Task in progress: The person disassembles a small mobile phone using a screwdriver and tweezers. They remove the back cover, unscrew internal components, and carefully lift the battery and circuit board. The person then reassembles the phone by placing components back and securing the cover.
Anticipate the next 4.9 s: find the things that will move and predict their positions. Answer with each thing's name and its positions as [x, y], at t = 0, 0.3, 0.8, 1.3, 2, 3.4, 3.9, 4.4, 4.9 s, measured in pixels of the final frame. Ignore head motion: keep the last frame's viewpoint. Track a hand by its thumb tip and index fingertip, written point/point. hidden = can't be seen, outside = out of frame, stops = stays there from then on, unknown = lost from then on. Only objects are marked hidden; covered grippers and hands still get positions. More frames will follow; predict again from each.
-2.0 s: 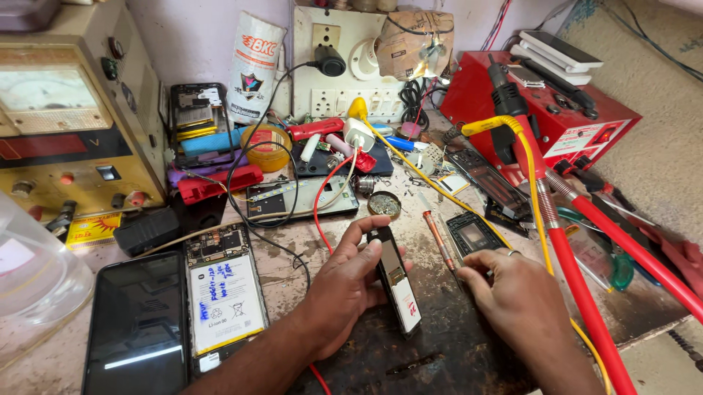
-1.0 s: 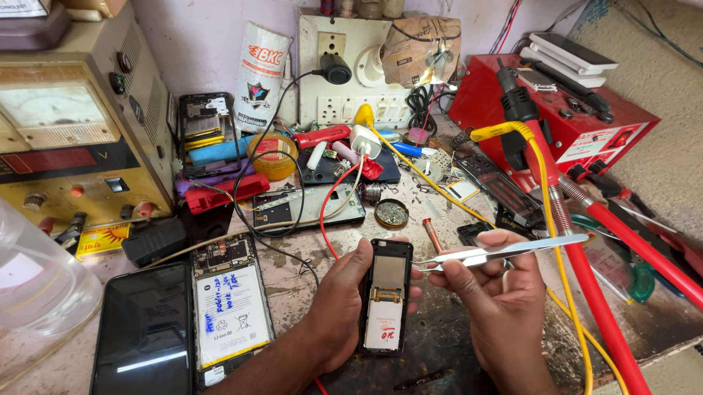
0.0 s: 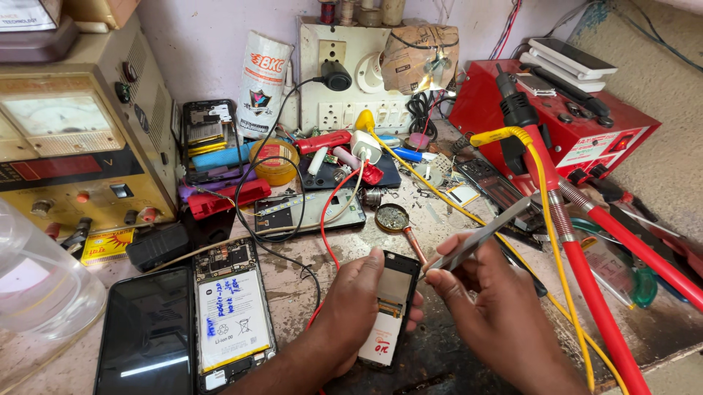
small black phone with exposed white-labelled interior: [389, 309] [386, 308] [391, 309] [389, 310] [390, 305] [391, 307] [402, 288] [416, 284] [435, 287]
silver metal tweezers: [479, 236] [495, 237] [483, 234] [479, 249] [487, 250] [467, 255] [504, 246] [509, 251] [528, 271]
left hand: [375, 246]/[411, 276] [374, 244]/[410, 274] [377, 247]/[414, 276] [378, 247]/[412, 278] [373, 244]/[409, 268] [377, 246]/[421, 275] [379, 236]/[417, 229] [386, 246]/[406, 220] [407, 284]/[415, 229]
right hand: [442, 279]/[453, 256] [453, 267]/[462, 243] [447, 276]/[455, 249] [460, 266]/[460, 248] [441, 287]/[451, 258] [454, 273]/[449, 257] [471, 263]/[475, 246] [491, 257]/[485, 244] [479, 273]/[472, 268]

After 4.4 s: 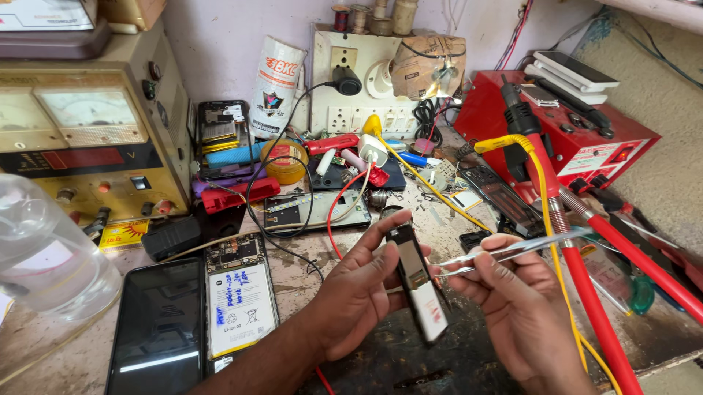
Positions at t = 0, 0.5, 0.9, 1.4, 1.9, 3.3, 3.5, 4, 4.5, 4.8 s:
small black phone with exposed white-labelled interior: [417, 282] [436, 285] [427, 277] [426, 267] [429, 257] [423, 270] [422, 273] [422, 272] [425, 268] [428, 272]
silver metal tweezers: [509, 252] [526, 272] [510, 269] [514, 274] [488, 337] [525, 286] [509, 285] [519, 298] [522, 320] [569, 288]
left hand: [389, 244]/[409, 220] [409, 281]/[418, 229] [406, 286]/[414, 229] [413, 284]/[415, 229] [410, 270]/[404, 221] [408, 292]/[404, 246] [410, 297]/[407, 251] [424, 298]/[404, 251] [426, 297]/[406, 249] [422, 302]/[412, 251]
right hand: [491, 258]/[485, 245] [479, 273]/[472, 268] [464, 280]/[458, 276] [461, 286]/[461, 275] [436, 305]/[454, 299] [478, 288]/[482, 279] [464, 293]/[468, 282] [467, 297]/[476, 287] [465, 307]/[479, 298] [512, 285]/[522, 272]

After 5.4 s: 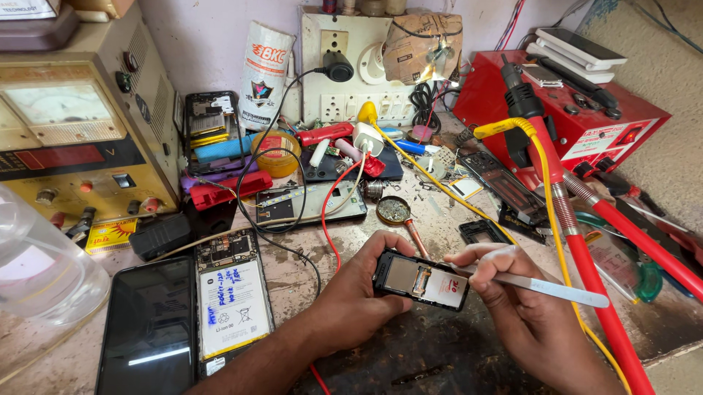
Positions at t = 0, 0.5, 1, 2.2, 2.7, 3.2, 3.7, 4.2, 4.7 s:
silver metal tweezers: [527, 283] [518, 290] [539, 302] [517, 305] [524, 266] [541, 309] [541, 323] [546, 309] [537, 323]
right hand: [478, 280]/[477, 284] [471, 285]/[471, 285] [488, 292]/[488, 290] [468, 287]/[474, 285] [478, 270]/[479, 277] [489, 289]/[493, 292] [488, 303]/[494, 305] [493, 294]/[495, 299] [487, 303]/[490, 305]

